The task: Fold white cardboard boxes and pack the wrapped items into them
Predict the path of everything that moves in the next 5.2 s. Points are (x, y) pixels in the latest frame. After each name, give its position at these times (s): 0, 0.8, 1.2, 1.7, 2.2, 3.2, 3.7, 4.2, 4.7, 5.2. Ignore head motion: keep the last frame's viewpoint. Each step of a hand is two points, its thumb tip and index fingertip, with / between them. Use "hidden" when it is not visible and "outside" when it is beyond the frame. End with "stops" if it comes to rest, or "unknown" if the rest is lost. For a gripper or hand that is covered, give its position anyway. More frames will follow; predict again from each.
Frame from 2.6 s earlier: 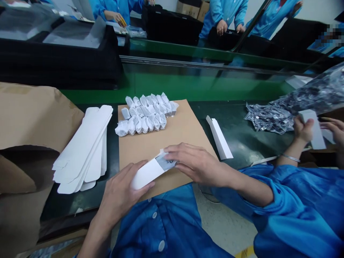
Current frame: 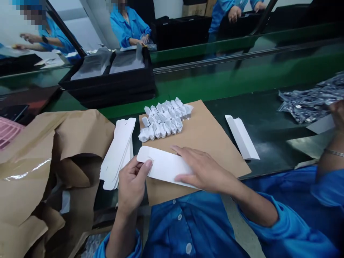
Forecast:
white cardboard box: (168, 166) (181, 165) (163, 160) (171, 186) (170, 196) (167, 197) (168, 191) (170, 168) (163, 164) (157, 164)
small white wrapped item: (179, 125) (179, 125) (179, 125) (179, 125) (179, 125) (179, 125) (179, 125) (179, 125) (184, 126) (188, 144)
left hand: (149, 162)/(149, 154) (152, 172)/(154, 167) (179, 178)/(137, 158) (177, 180)/(164, 157) (173, 184)/(164, 163) (174, 186)/(163, 159) (164, 174)/(149, 164) (169, 174)/(170, 160) (162, 171)/(158, 158) (157, 171)/(152, 158)
right hand: (177, 176)/(171, 152) (187, 168)/(177, 155) (179, 179)/(179, 160) (174, 179)/(164, 164) (177, 147)/(178, 155) (172, 168)/(172, 168) (165, 197)/(166, 164) (180, 154)/(171, 146) (192, 128)/(182, 128) (192, 146)/(181, 142)

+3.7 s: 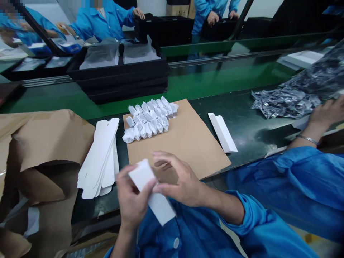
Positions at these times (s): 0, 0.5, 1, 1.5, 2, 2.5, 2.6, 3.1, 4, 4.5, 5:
white cardboard box: (153, 192) (157, 169) (151, 164) (145, 165) (151, 164) (156, 172) (155, 172) (155, 168) (156, 167) (204, 142) (233, 136)
small white wrapped item: (165, 124) (165, 124) (169, 125) (173, 143) (175, 138) (169, 162) (166, 159) (162, 160) hidden hidden hidden
left hand: (150, 175)/(133, 166) (156, 174)/(156, 160) (149, 173)/(145, 159) (144, 173)/(138, 159) (150, 174)/(144, 159) (153, 176)/(149, 161) (153, 175)/(149, 161) (147, 172)/(147, 159) (160, 170)/(154, 159) (134, 153)/(114, 138) (108, 149)/(94, 140)
right hand: (150, 199)/(151, 165) (166, 153)/(157, 146) (178, 127)/(168, 127) (179, 144)/(168, 141) (176, 143)/(176, 130) (176, 167)/(174, 158) (174, 164)/(170, 155) (173, 170)/(161, 152) (175, 182)/(159, 156) (199, 133)/(197, 127) (166, 157)/(163, 142)

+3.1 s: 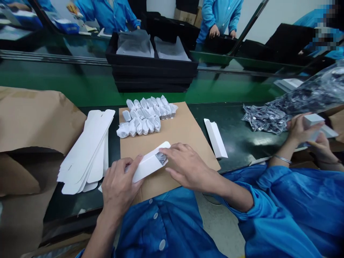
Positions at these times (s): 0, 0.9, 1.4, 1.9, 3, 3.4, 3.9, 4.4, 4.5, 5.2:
white cardboard box: (148, 165) (151, 164) (200, 144) (226, 141) stops
white cardboard box: hidden hidden hidden (107, 144) (153, 169) (156, 165) (162, 169) (166, 169) (156, 166) (155, 176)
left hand: (139, 169)/(141, 156) (153, 168)/(148, 156) (128, 147)/(109, 129) (99, 141)/(84, 129) (113, 150)/(111, 141) (134, 163)/(133, 156) (138, 175)/(139, 164) (136, 173)/(139, 171) (130, 170)/(129, 167) (161, 173)/(140, 147)
right hand: (168, 168)/(159, 149) (169, 181)/(157, 153) (196, 134)/(193, 129) (162, 155)/(160, 140) (153, 174)/(152, 171) (155, 177)/(151, 152) (157, 181)/(154, 157) (166, 172)/(155, 161) (170, 167)/(159, 156) (162, 173)/(161, 142)

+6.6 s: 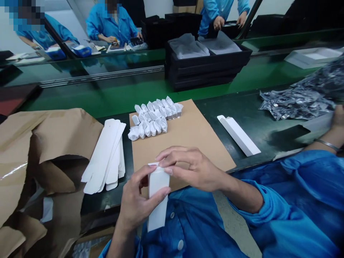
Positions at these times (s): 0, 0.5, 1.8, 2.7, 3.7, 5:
white cardboard box: (158, 196) (163, 197) (162, 160) (175, 128) (165, 159) (167, 146)
small white wrapped item: (163, 125) (163, 125) (179, 132) (206, 144) (181, 145) hidden
left hand: (164, 187)/(153, 168) (167, 185)/(154, 175) (158, 167)/(155, 156) (179, 140)/(171, 132) (163, 168)/(157, 154) (170, 162)/(158, 145)
right hand: (164, 172)/(161, 172) (162, 176)/(159, 178) (179, 133)/(175, 129) (209, 146)/(204, 139) (184, 148)/(180, 140) (193, 147)/(193, 125)

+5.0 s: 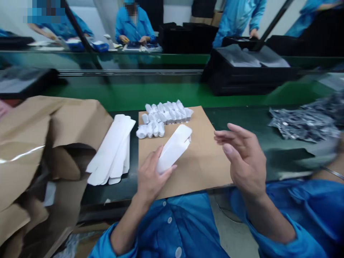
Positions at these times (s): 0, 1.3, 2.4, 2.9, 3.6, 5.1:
white cardboard box: (174, 149) (240, 148) stops
white cardboard box: hidden (170, 169) (175, 164) (169, 176) (166, 190) (171, 192)
left hand: (176, 165)/(167, 146) (145, 157)/(143, 148) (146, 163)/(145, 160) (174, 169)/(155, 144) (170, 177)/(168, 161) (175, 181)/(170, 160)
right hand: (205, 153)/(207, 131) (168, 174)/(165, 163) (184, 166)/(180, 153) (173, 181)/(171, 160) (185, 145)/(177, 139) (177, 164)/(174, 164)

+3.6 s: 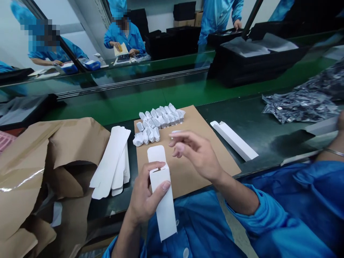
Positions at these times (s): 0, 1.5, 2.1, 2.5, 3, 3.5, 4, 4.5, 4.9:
white cardboard box: (162, 193) (165, 197) (164, 200) (156, 171) (167, 170) (161, 173) (168, 179) (173, 188) (173, 195)
small white wrapped item: (178, 136) (178, 136) (178, 136) (178, 136) (176, 131) (182, 154) (186, 170) (199, 177) (191, 184)
left hand: (165, 180)/(163, 165) (171, 183)/(162, 164) (164, 182)/(150, 174) (162, 176)/(148, 157) (164, 175)/(160, 166) (163, 178)/(156, 163) (168, 188)/(162, 165) (179, 201)/(169, 172) (183, 218)/(172, 182)
right hand: (172, 147)/(165, 143) (169, 167)/(165, 167) (167, 196)/(158, 173) (175, 182)/(164, 162) (178, 137)/(171, 130) (186, 160)/(178, 150) (194, 173)/(180, 169) (212, 184)/(195, 170) (204, 185)/(183, 175)

